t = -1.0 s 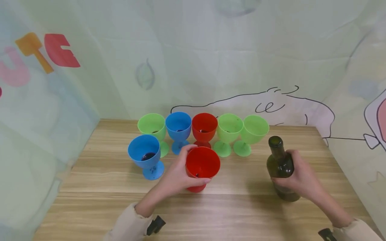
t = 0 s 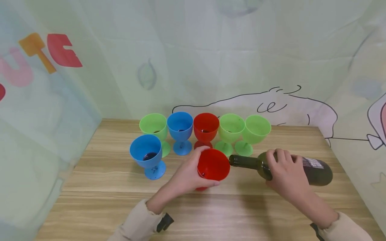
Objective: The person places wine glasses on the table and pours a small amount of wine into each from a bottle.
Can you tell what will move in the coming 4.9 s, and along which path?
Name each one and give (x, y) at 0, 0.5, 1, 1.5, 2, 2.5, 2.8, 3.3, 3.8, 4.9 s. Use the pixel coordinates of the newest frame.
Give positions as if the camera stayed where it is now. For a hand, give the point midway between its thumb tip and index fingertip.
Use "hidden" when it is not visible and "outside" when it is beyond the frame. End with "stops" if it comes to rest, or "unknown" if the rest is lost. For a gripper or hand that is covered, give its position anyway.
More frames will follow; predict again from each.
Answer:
red plastic wine glass: (210, 169) (211, 170) (212, 171) (213, 172) (213, 173) (214, 173) (214, 174) (213, 174) (211, 175) (185, 156)
dark green wine bottle: (286, 168) (291, 165) (296, 161) (299, 156) (300, 156) (301, 153) (301, 153) (298, 159) (290, 167) (274, 166)
left hand: (207, 163) (207, 164) (209, 166) (210, 167) (210, 167) (211, 167) (211, 167) (210, 167) (208, 168) (179, 149)
right hand: (260, 167) (261, 165) (264, 154) (264, 153) (263, 151) (263, 150) (264, 152) (263, 152) (260, 163) (267, 169)

